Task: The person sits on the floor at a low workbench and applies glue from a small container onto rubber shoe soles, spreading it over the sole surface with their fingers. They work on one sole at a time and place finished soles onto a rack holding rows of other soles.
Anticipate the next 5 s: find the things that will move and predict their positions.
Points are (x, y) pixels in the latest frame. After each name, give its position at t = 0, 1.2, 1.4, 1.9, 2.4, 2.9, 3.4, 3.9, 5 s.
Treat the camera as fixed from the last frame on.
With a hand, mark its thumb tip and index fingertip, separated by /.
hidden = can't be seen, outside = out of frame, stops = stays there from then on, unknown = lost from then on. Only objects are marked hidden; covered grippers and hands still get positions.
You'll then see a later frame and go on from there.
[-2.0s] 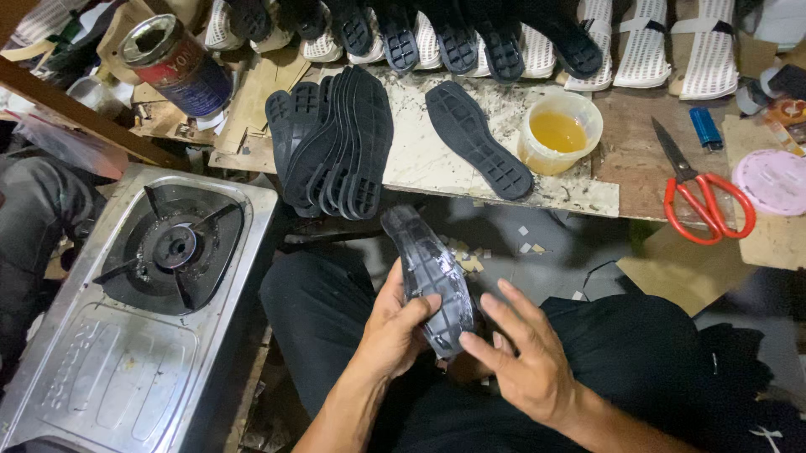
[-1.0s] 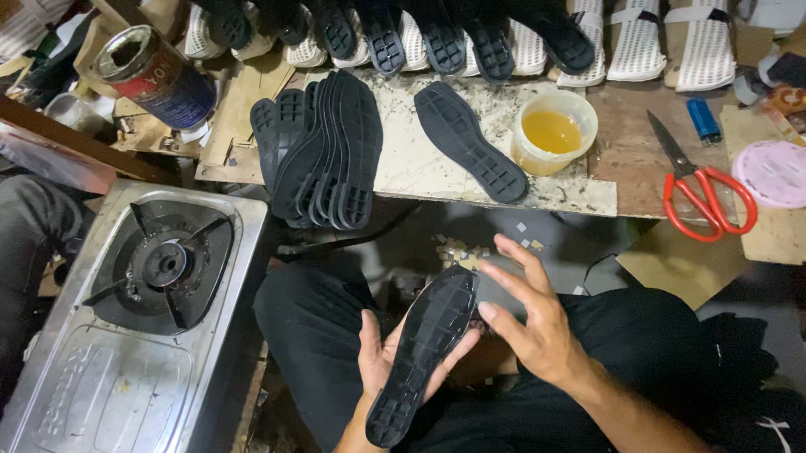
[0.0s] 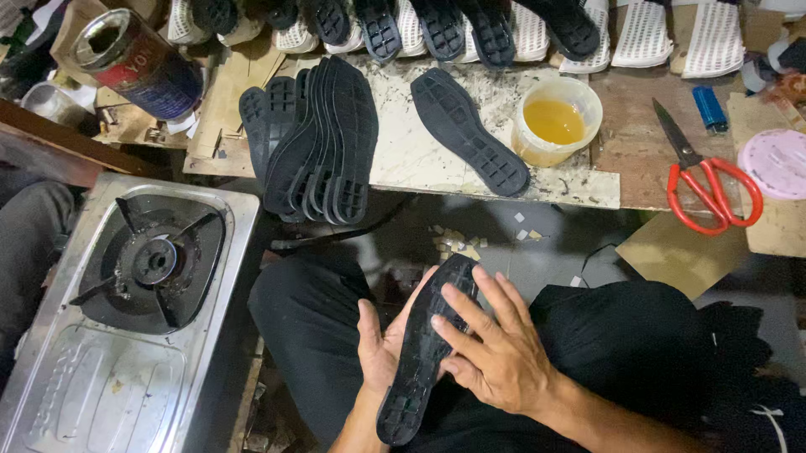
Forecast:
black rubber shoe sole: (426, 349) (426, 335) (423, 327) (407, 294) (584, 83) outside (616, 4) stops
black rubber shoe sole: (469, 132) (469, 132) (469, 132) (469, 132) (469, 132) (469, 132) (469, 132) (459, 128) (412, 308)
left hand: (357, 301)/(442, 273) (354, 290)/(434, 260) (359, 274)/(426, 242) (361, 300)/(362, 242) (427, 287)/(438, 266) (467, 313)/(467, 296) (484, 323)/(480, 305) (471, 322)/(468, 300) (400, 298)/(422, 297)
right hand: (449, 353)/(438, 312) (492, 311)/(482, 278) (445, 379)/(438, 332) (433, 381)/(439, 307) (606, 152)/(638, 83) outside (507, 128)/(501, 93) (479, 176)/(466, 144) (546, 169)/(570, 173)

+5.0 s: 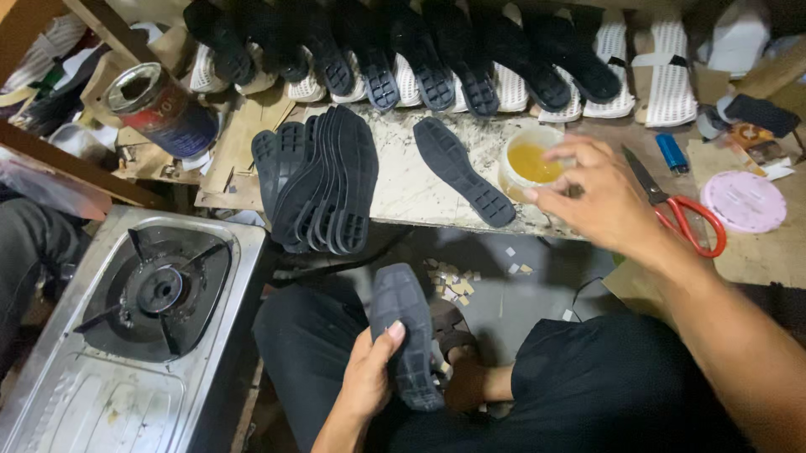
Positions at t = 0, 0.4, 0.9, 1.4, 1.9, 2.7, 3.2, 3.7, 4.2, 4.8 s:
black rubber shoe sole: (408, 335) (431, 354) (431, 354) (439, 322) (434, 333) (425, 306) (392, 285) (470, 371) (439, 369) (439, 369)
left hand: (396, 326)/(417, 326) (420, 331)/(441, 313) (420, 331)/(439, 308) (435, 355)/(446, 315) (427, 354)/(439, 318) (423, 332)/(423, 287) (417, 320)/(400, 282) (407, 376)/(447, 342) (442, 381)/(444, 323) (444, 381)/(449, 325)
right hand: (531, 204)/(553, 207) (475, 345)/(445, 325) (477, 355)/(443, 348) (469, 362)/(457, 324) (474, 362)/(441, 347) (475, 346)/(457, 334) (486, 342)/(479, 311) (507, 334)/(509, 259) (517, 225)/(530, 195) (522, 187)/(545, 147)

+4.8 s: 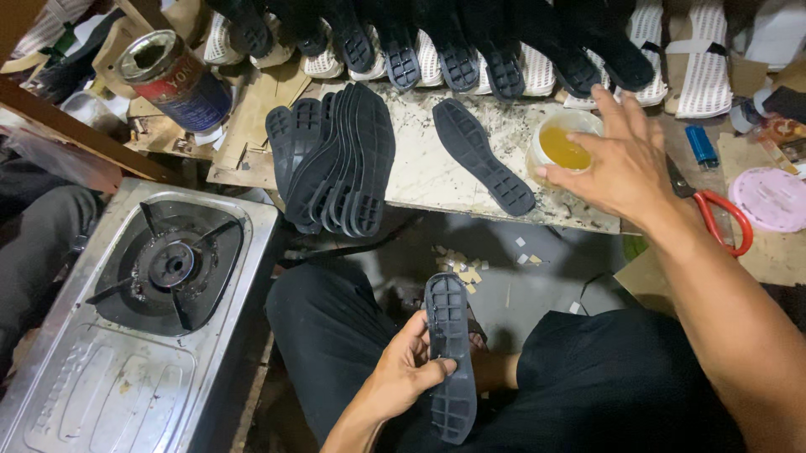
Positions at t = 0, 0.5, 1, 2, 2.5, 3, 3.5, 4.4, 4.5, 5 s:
black rubber shoe sole: (450, 357) (450, 359) (447, 357) (458, 366) (446, 338) (448, 338) (449, 321) (405, 279) (425, 290) (419, 355)
left hand: (452, 369)/(459, 314) (453, 370)/(459, 315) (450, 367)/(455, 314) (457, 378)/(469, 320) (451, 340)/(453, 307) (451, 370)/(461, 311) (448, 365)/(450, 298) (446, 337)/(412, 277) (446, 361)/(433, 291) (372, 325)/(448, 309)
right hand: (541, 177)/(567, 137) (531, 188)/(556, 139) (557, 184)/(579, 173) (509, 312)/(482, 288) (496, 358)/(478, 354) (490, 345)/(472, 325) (495, 339)/(472, 322) (481, 347)/(478, 300) (487, 342)/(484, 282) (516, 260)/(519, 218)

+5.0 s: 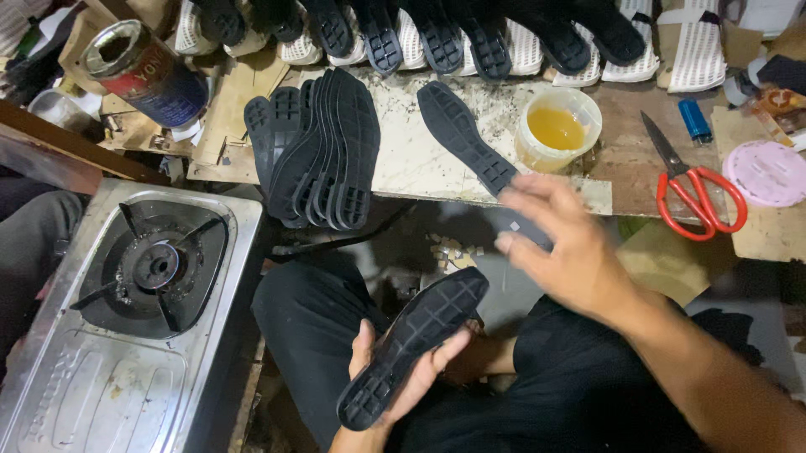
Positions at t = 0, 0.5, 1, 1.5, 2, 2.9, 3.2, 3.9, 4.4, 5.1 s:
black rubber shoe sole: (413, 346) (399, 347) (420, 332) (427, 343) (428, 331) (433, 329) (435, 346) (416, 308) (628, 98) (658, 30)
left hand: (364, 318)/(441, 298) (355, 334)/(405, 283) (341, 323)/(430, 269) (351, 315)/(443, 275) (357, 295)/(441, 258) (357, 311)/(452, 268) (351, 325)/(447, 285) (375, 338)/(374, 258) (297, 309)/(292, 273) (345, 317)/(345, 290)
right hand: (508, 246)/(510, 203) (539, 167)/(559, 142) (507, 299)/(476, 272) (454, 367)/(437, 323) (440, 385)/(427, 345) (471, 342)/(457, 305) (481, 336)/(477, 299) (434, 390)/(439, 316) (646, 171)/(665, 119) (632, 71)/(661, 22)

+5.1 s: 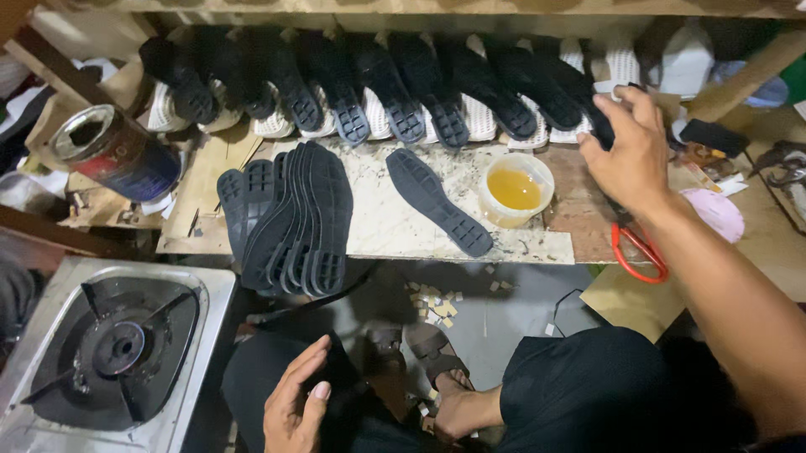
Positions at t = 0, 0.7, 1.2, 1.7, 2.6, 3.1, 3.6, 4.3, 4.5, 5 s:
black rubber shoe sole: (589, 107) (595, 128) stops
black rubber shoe sole: (438, 203) (429, 199) (346, 358) (374, 391) (431, 411) (416, 375) (426, 393) (413, 365) (412, 368) (379, 338)
left hand: (325, 383)/(325, 353) (339, 380)/(339, 354) (339, 341)/(350, 311) (365, 371)/(381, 364) (423, 402)/(441, 381) (404, 349)/(412, 330) (420, 409)/(432, 382) (413, 401)/(420, 354) (411, 394)/(417, 348) (408, 369)/(393, 331)
right hand: (576, 133)/(593, 93) (448, 236)/(431, 204) (441, 345)/(429, 309) (504, 222)/(518, 195) (479, 341)/(446, 334) (460, 420)/(449, 373) (470, 395)/(436, 378) (466, 395)/(438, 392) (475, 396)/(455, 397) (476, 387)/(454, 368)

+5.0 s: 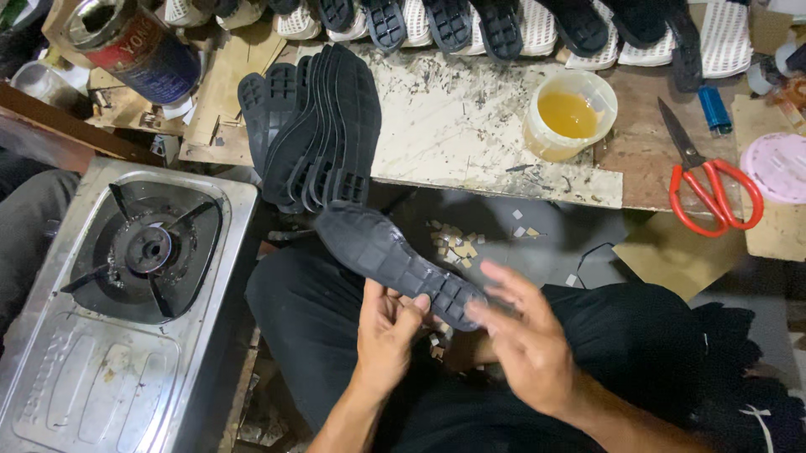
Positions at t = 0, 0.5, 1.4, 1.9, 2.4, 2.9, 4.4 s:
black rubber shoe sole: (398, 264) (410, 287) (434, 316) (432, 325) (446, 343) (438, 325) (420, 277)
left hand: (424, 298)/(412, 261) (427, 333)/(431, 302) (426, 335)/(434, 280) (428, 329)/(436, 279) (446, 341)/(460, 283) (440, 319)/(440, 276) (432, 306)/(420, 253)
right hand: (491, 323)/(471, 302) (494, 308)/(495, 236) (531, 153)/(558, 104) (562, 198)/(570, 196) (504, 292)/(471, 272) (486, 341)/(463, 343) (488, 325)/(458, 325)

